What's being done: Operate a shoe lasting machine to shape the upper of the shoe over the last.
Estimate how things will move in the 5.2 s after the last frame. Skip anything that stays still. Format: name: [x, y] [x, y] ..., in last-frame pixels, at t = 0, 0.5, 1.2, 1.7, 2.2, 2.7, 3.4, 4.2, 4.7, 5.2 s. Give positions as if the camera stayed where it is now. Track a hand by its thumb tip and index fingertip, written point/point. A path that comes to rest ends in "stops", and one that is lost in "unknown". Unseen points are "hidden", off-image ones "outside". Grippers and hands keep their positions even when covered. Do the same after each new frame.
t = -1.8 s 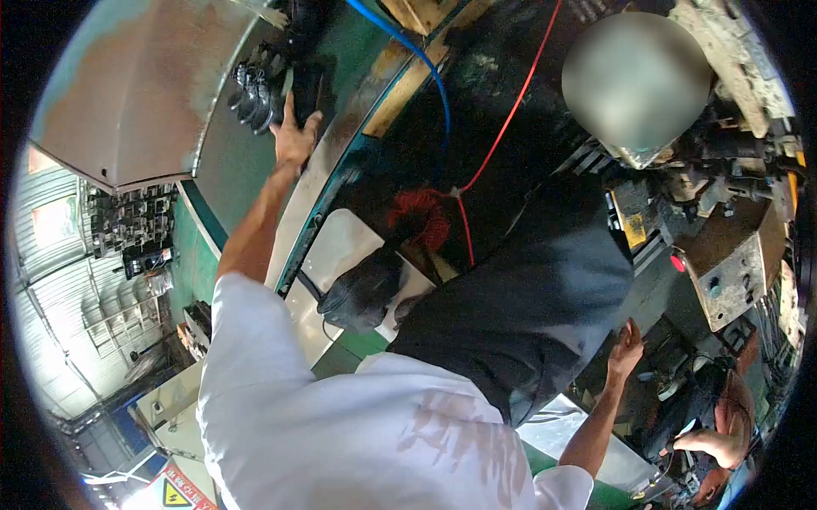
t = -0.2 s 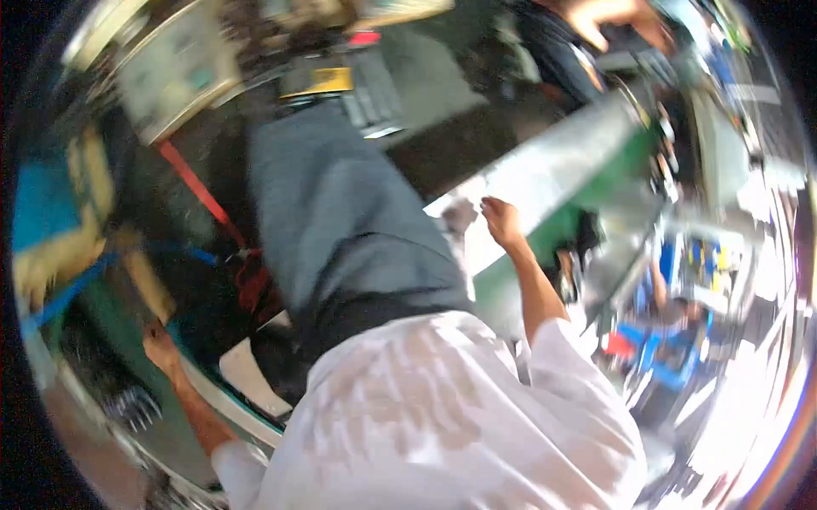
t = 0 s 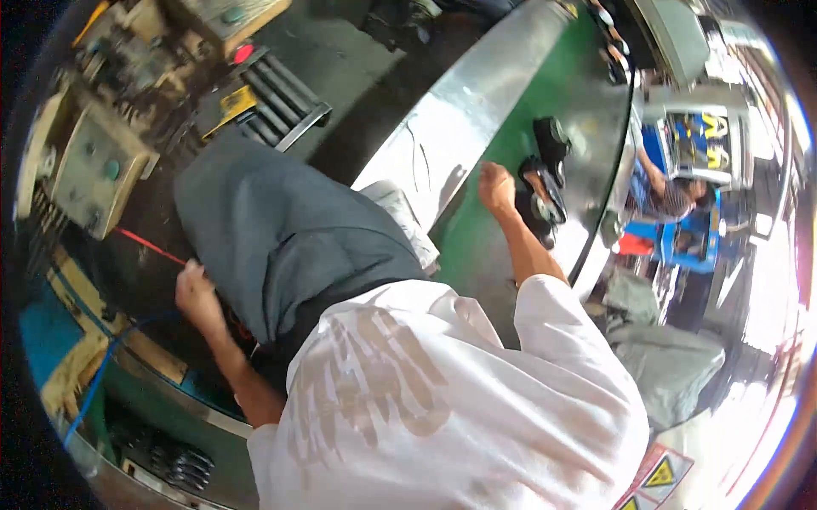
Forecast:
black shoe on a last: hidden hidden hidden hidden hidden [123, 33] [111, 41] [214, 231] [211, 215] [173, 159]
black shoe on a last: [536, 219] [528, 216] [402, 161] [262, 194] [260, 182] [259, 165] outside hidden hidden hidden
left hand: [192, 267]/[199, 269] [241, 222]/[243, 216] [333, 114]/[326, 77] [221, 158]/[214, 150] [214, 151]/[215, 147] [216, 145]/[215, 158] unknown
right hand: [486, 176]/[485, 164] [529, 226]/[544, 207] [427, 127]/[374, 143] [319, 242]/[280, 194] [318, 238]/[275, 212] [317, 223]/[277, 201] [190, 64]/[159, 23] [117, 80]/[103, 40] [100, 82]/[93, 40] [116, 91]/[114, 48]

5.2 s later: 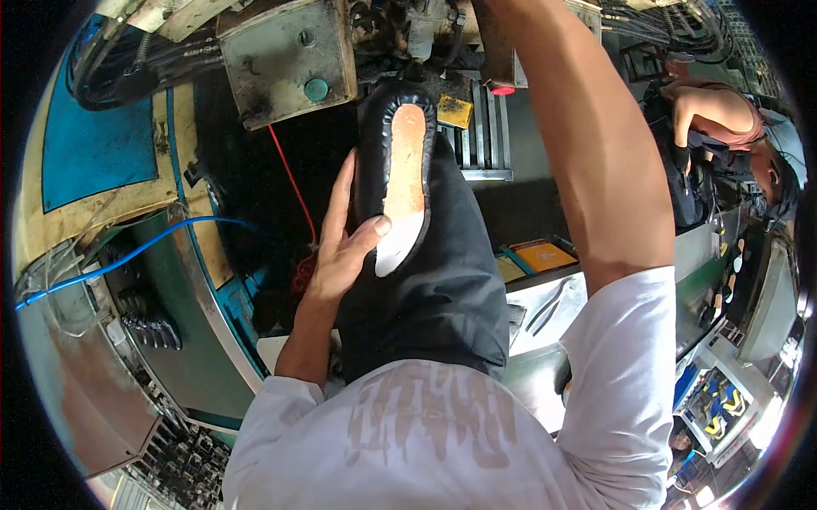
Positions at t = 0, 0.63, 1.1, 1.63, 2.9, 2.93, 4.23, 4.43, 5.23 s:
black shoe on a last: [398, 176] [382, 251] [182, 293] [168, 310] hidden hidden hidden hidden hidden
black shoe on a last: hidden hidden hidden hidden hidden hidden [552, 364] [557, 336] [467, 295]
left hand: [385, 220]/[355, 154] [370, 293]/[344, 237] [202, 314]/[174, 307] [183, 323]/[167, 301] [251, 245]/[243, 249] [263, 235]/[256, 244] [514, 280]/[521, 273] [550, 291]/[565, 267] [429, 192]/[418, 197]
right hand: [391, 33]/outside [350, 184]/[363, 157] [407, 186]/[406, 180] [433, 175]/[432, 168] [524, 223]/[519, 210] [538, 226]/[533, 212] [545, 359]/[551, 356] [540, 335]/[559, 316] [467, 324]/[449, 301]

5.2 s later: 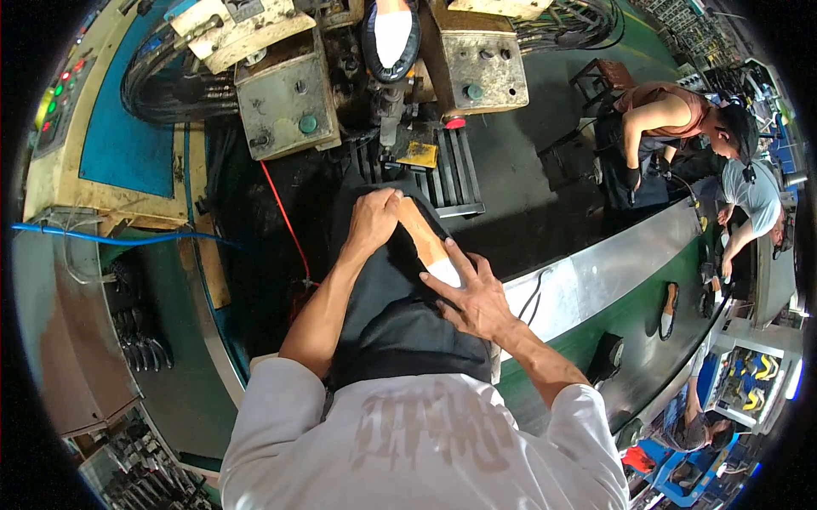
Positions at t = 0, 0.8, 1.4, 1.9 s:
black shoe on a last: [391, 32] [383, 15] [291, 247] [310, 232]
black shoe on a last: [430, 245] [466, 61] [385, 6] outside
left hand: [398, 194]/[391, 202] outside/[397, 18] [265, 244]/[297, 240] [297, 242]/[305, 222]
right hand: [447, 306]/[424, 277] [464, 133]/[456, 78] [375, 61]/[372, 22] [364, 24]/outside

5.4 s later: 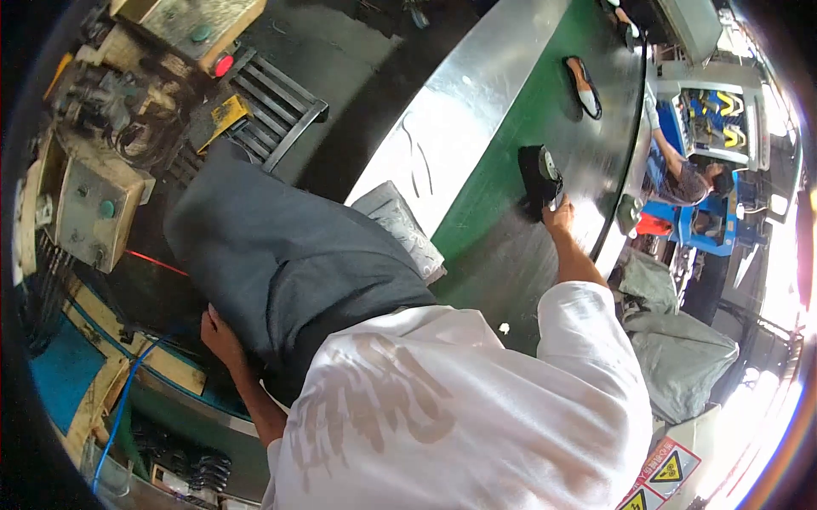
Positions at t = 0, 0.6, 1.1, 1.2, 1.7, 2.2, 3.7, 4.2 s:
black shoe on a last: [541, 180] [523, 189] [330, 175] [292, 199] [254, 208] [259, 197] hidden [65, 95]
left hand: [207, 307]/[216, 314] [297, 178]/[300, 171] [267, 125]/[271, 100] [218, 156]/[221, 141] [195, 182]/[198, 179] [219, 181]/[216, 175] [50, 270]/[71, 205] [139, 342]/[151, 290]
right hand: [543, 205]/[564, 190] [530, 183]/[517, 181] [348, 138]/[321, 155] [308, 170]/[300, 162] [311, 251]/[270, 243] [310, 246]/[276, 224] [88, 117]/[58, 107] [90, 126]/[61, 117]

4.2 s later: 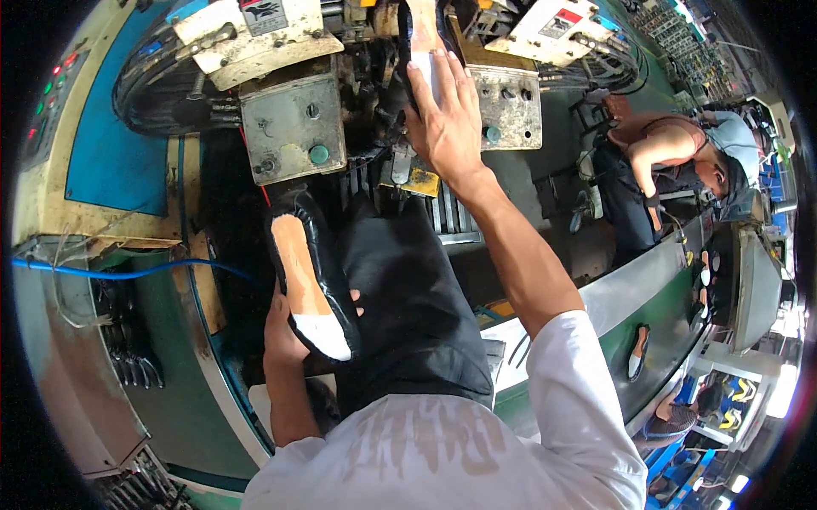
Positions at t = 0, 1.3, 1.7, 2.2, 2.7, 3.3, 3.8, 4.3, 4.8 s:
black shoe on a last: [310, 278] [248, 316] [148, 289] [138, 270] [146, 278] hidden hidden hidden hidden
black shoe on a last: [426, 54] hidden hidden hidden hidden hidden [421, 2] stops
left hand: [271, 287]/[316, 263] [251, 330]/[243, 316] [170, 316]/[144, 298] [147, 280]/[136, 269] [163, 298]/[153, 289] [211, 329]/[211, 323] [400, 301]/[395, 300] [407, 297]/[404, 295] [396, 289]/[398, 284]

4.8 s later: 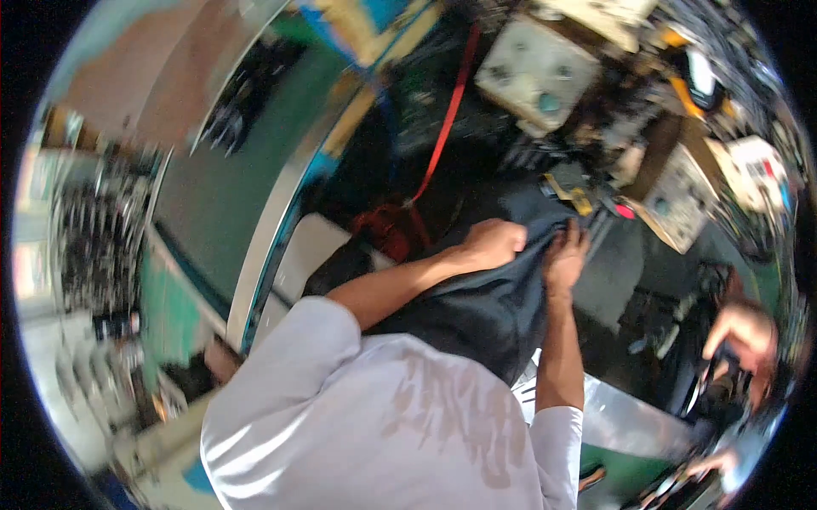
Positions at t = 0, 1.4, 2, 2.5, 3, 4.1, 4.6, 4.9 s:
black shoe on a last: [701, 76] [308, 154] [295, 66] [275, 75] [280, 81] hidden hidden hidden
left hand: [511, 248]/[515, 246] [313, 146]/[298, 139] [301, 93]/[310, 71] [289, 91]/[298, 70] [287, 92]/[300, 71] [284, 121]/[285, 103] [506, 203]/[486, 212] [538, 341]/[540, 341]
right hand: [561, 235]/[575, 219] [554, 234]/[564, 219] [559, 228]/[570, 215] [558, 220]/[567, 208] [559, 219]/[570, 207] [550, 236]/[563, 222] [559, 360]/[565, 355] [498, 469]/[507, 475]

